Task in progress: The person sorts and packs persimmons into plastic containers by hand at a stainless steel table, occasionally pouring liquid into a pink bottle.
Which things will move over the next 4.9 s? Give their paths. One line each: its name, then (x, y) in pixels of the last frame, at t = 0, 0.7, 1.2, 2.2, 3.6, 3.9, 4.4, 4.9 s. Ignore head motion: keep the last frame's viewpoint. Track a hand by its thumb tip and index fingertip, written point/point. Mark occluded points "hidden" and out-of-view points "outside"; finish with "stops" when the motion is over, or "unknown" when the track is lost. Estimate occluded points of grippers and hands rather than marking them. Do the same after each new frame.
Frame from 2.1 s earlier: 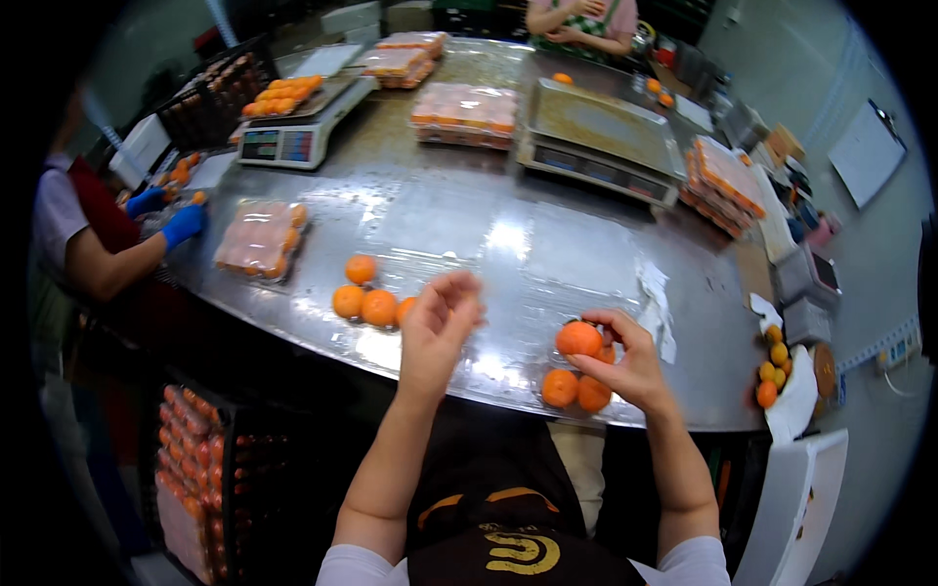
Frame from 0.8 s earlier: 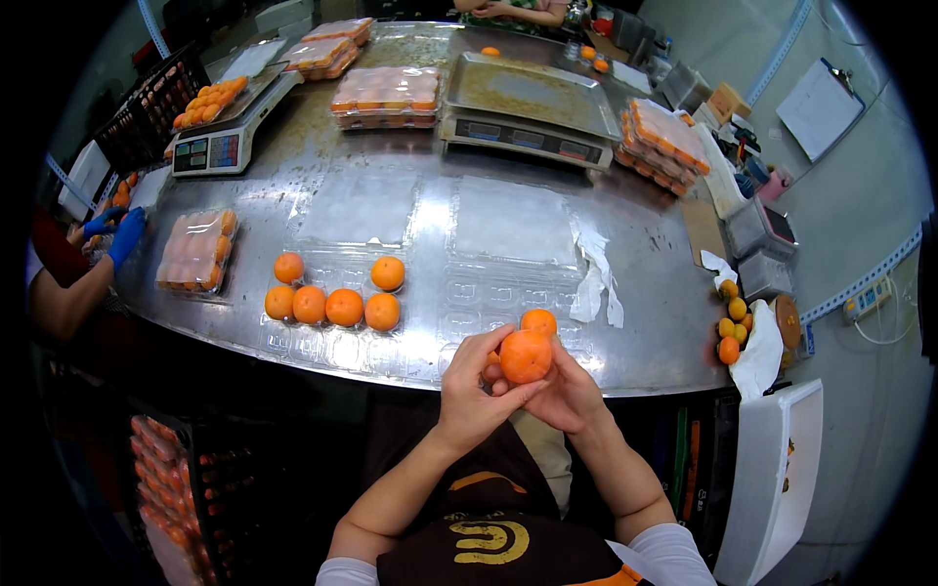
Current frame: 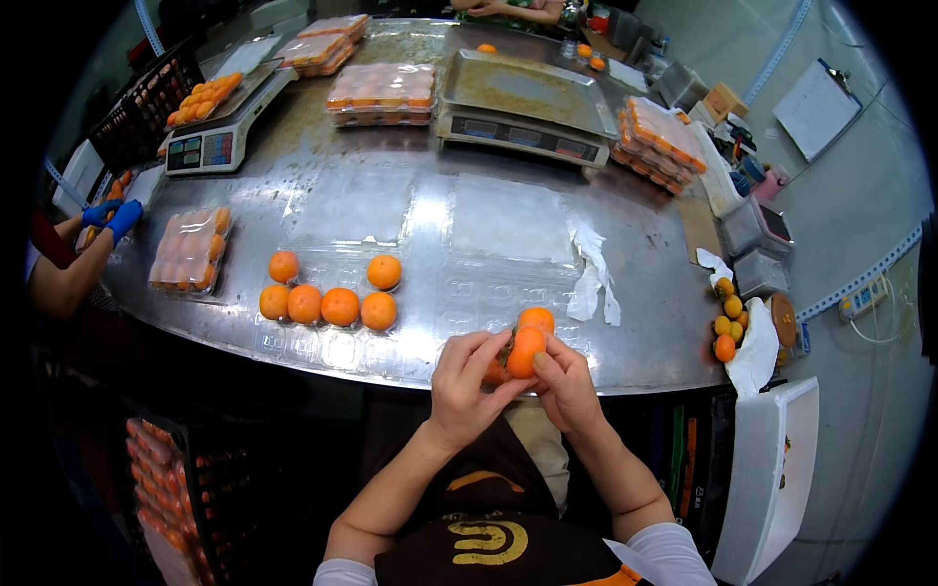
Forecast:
reddish-orange persimmon: (526, 352) (535, 324) (498, 324) hidden (499, 322) stops
orange persimmon with green calyx: (535, 365) (535, 365) (535, 365) (535, 365) (531, 384) (527, 369) (514, 352) (514, 348)
left hand: (519, 378)/(502, 331) (504, 395)/(480, 345) (470, 388)/(457, 357) (521, 322)/(523, 285) (528, 398)/(528, 360) (507, 365)/(512, 346) (478, 340)/(516, 335) (481, 331)/(514, 324)
right hand: (532, 356)/(516, 332) (533, 346)/(534, 310) (506, 337)/(498, 305) (551, 351)/(561, 316) (523, 404)/(550, 363) (510, 392)/(543, 343) (511, 380)/(536, 321) (511, 379)/(533, 319)

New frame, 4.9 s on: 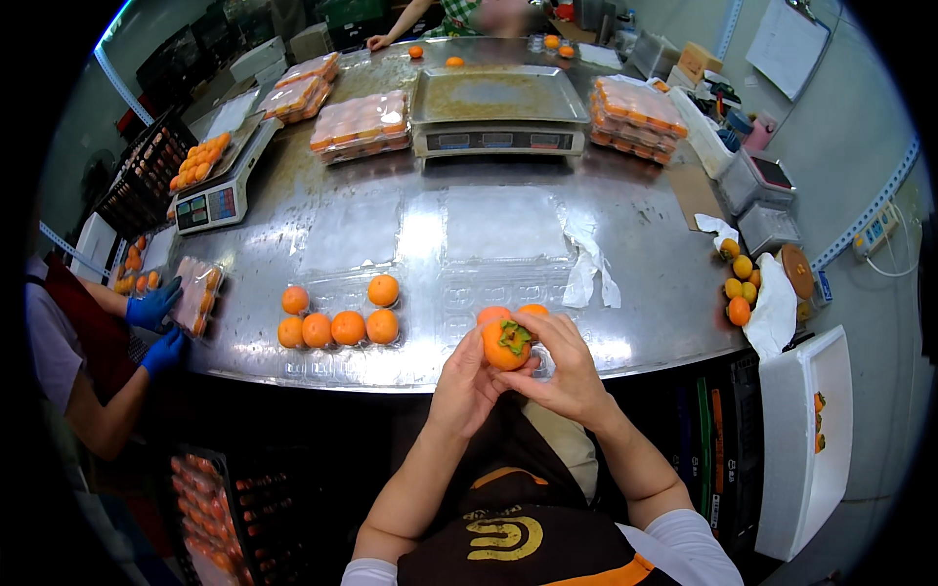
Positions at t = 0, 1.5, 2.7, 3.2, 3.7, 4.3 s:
orange persimmon with green calyx: (506, 343) (519, 346) (501, 362) (523, 326) (548, 340) (520, 385)
left hand: (472, 331)/(506, 320) (527, 366)/(511, 318) (503, 375)/(495, 337) (529, 344)/(527, 298) (552, 363)/(553, 309) (533, 413)/(521, 358)
right hand: (507, 373)/(516, 312) (543, 324)/(508, 326) (524, 347)/(498, 345) (805, 572)/(810, 566) outside outside/(588, 577)

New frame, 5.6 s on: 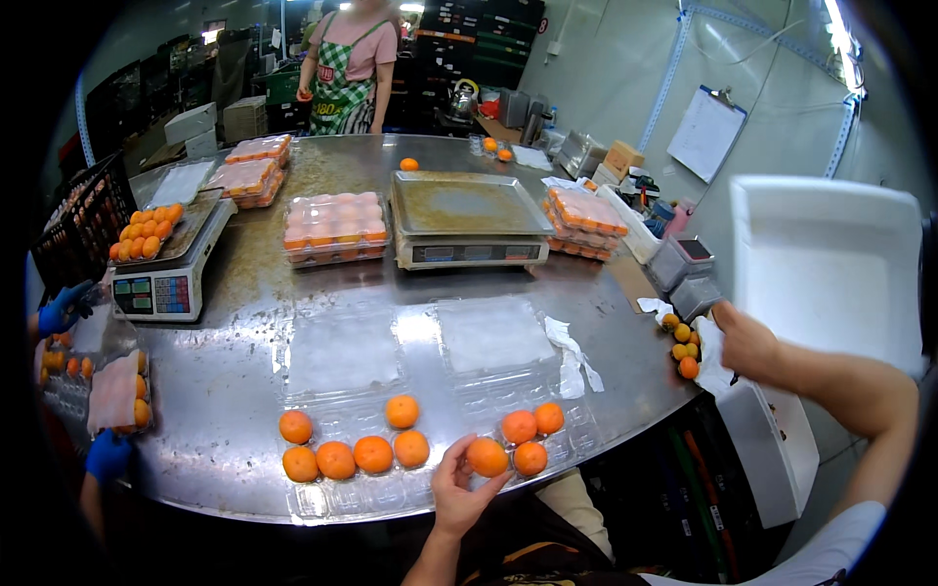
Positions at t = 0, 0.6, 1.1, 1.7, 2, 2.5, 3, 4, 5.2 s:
reddish-orange persimmon: (519, 426) (519, 426) (519, 426) (519, 426) (519, 426) (519, 426) (507, 429) (454, 426) (482, 438)
orange persimmon with green calyx: (487, 457) (478, 457) (470, 452) (566, 479) (569, 478) (609, 415) (584, 405) (510, 425) (519, 427)
empty white foam box: (825, 278) (461, 154) (425, 165) stops
left hand: (502, 475)/(466, 437) (500, 473)/(462, 440) (489, 468)/(453, 435) (553, 501)/(552, 465) (556, 503)/(562, 466) (507, 442)/(496, 409) (508, 443)/(501, 416) (455, 434)/(442, 411) (471, 462)/(475, 420)
right hand: (724, 364)/(719, 350) (479, 222)/(470, 221) (530, 288)/(512, 279) (556, 500)/(560, 457) (562, 501)/(561, 461) (616, 413)/(580, 409) (585, 417)/(559, 398) (510, 443)/(494, 411) (528, 479)/(535, 446)

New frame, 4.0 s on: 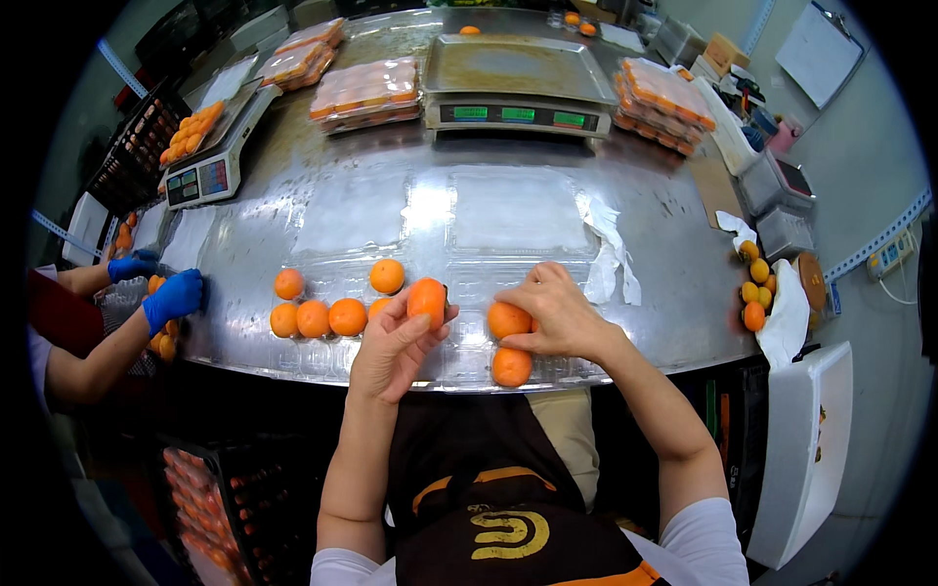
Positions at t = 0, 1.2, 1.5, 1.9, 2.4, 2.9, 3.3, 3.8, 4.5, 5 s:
reddish-orange persimmon: (427, 303) (470, 326) (462, 323) stops
left hand: (424, 312)/(430, 284) (458, 350)/(470, 303) (485, 386)/(477, 348) (485, 381)/(465, 346) (492, 374)/(500, 346) (495, 361)/(503, 336) (495, 354)/(512, 341) (494, 351)/(512, 340) (496, 351)/(526, 344) (516, 378)/(509, 351)
right hand: (511, 341)/(502, 299) (516, 390)/(533, 354) (505, 389)/(522, 353) (501, 385)/(516, 353) (514, 391)/(535, 353) (523, 383)/(536, 343) (519, 383)/(538, 337) (520, 386)/(539, 337) (521, 386)/(544, 339) (525, 399)/(544, 354)

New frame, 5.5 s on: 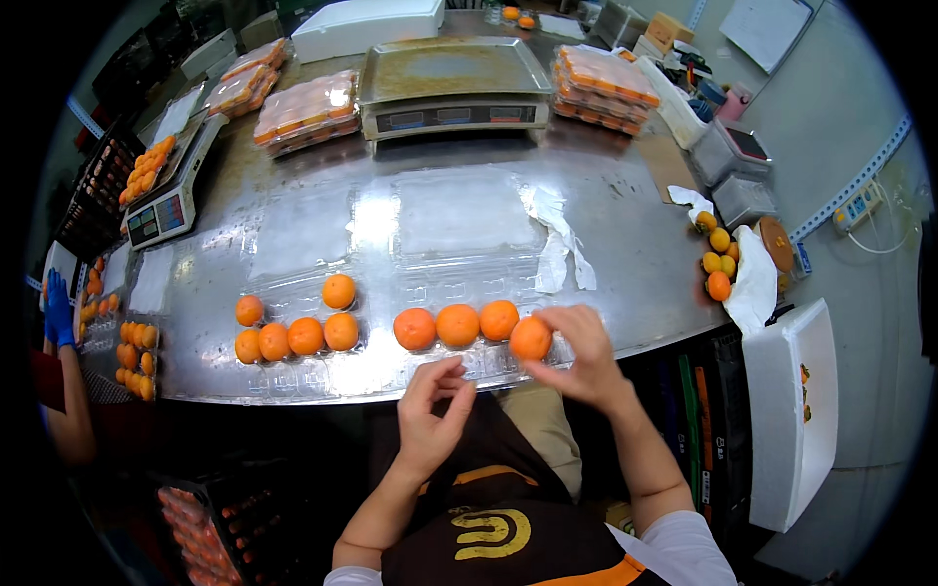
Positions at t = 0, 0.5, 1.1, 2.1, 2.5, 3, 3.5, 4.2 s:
orange persimmon: (531, 338) (538, 316) (654, 274) stops
clear plastic clamshell container: (463, 264) (463, 264) (476, 263) (598, 229) stops
crumpled white tissue: (557, 240) (557, 240) (567, 253) (663, 236) stops
left hand: (467, 387)/(456, 361) (412, 386)/(403, 370) (457, 400)/(412, 342) (492, 350)/(490, 309) (481, 368)/(476, 326) (484, 377)/(485, 333) stops
right hand: (530, 365)/(539, 317) (547, 338)/(544, 294) (581, 253)/(574, 245) (673, 293)/(676, 285) (683, 297)/(674, 312) (683, 307)/(673, 321) (695, 286)/(684, 291) (702, 120)/(703, 126)

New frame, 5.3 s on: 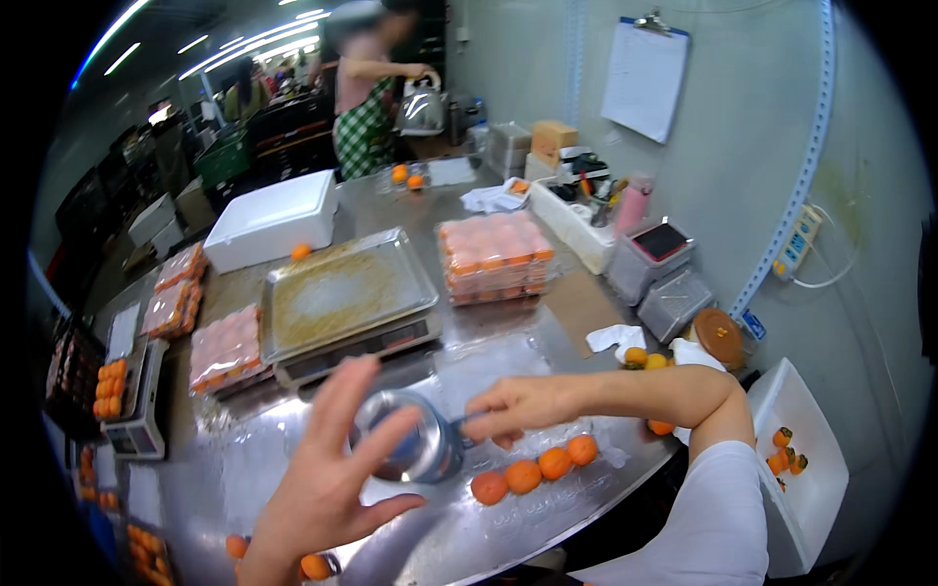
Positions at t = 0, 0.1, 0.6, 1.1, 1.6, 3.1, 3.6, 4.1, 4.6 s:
blue mug with handle: (428, 447) (436, 486) (418, 444) (421, 459) (421, 454) (417, 219) stops
round blue and silver mug lid: (393, 435) (404, 495) (391, 455) (386, 459) (377, 457) (413, 487) (427, 482) (428, 468) (427, 478)
left hand: (416, 498)/(412, 417) (429, 531)/(445, 458) (402, 491)/(413, 433) (415, 473)/(383, 423) (391, 486)/(371, 413) (459, 515)/(416, 482) (456, 516)/(408, 479) (455, 510)/(410, 478) (459, 499)/(413, 472)
right hand: (463, 428)/(477, 441) (458, 468)/(475, 475) (439, 455)/(455, 456) (449, 458)/(463, 461) (457, 454)/(464, 458) (422, 212)/(423, 211) (523, 170)/(528, 167) (633, 186)/(650, 165) (638, 190)/(657, 171)

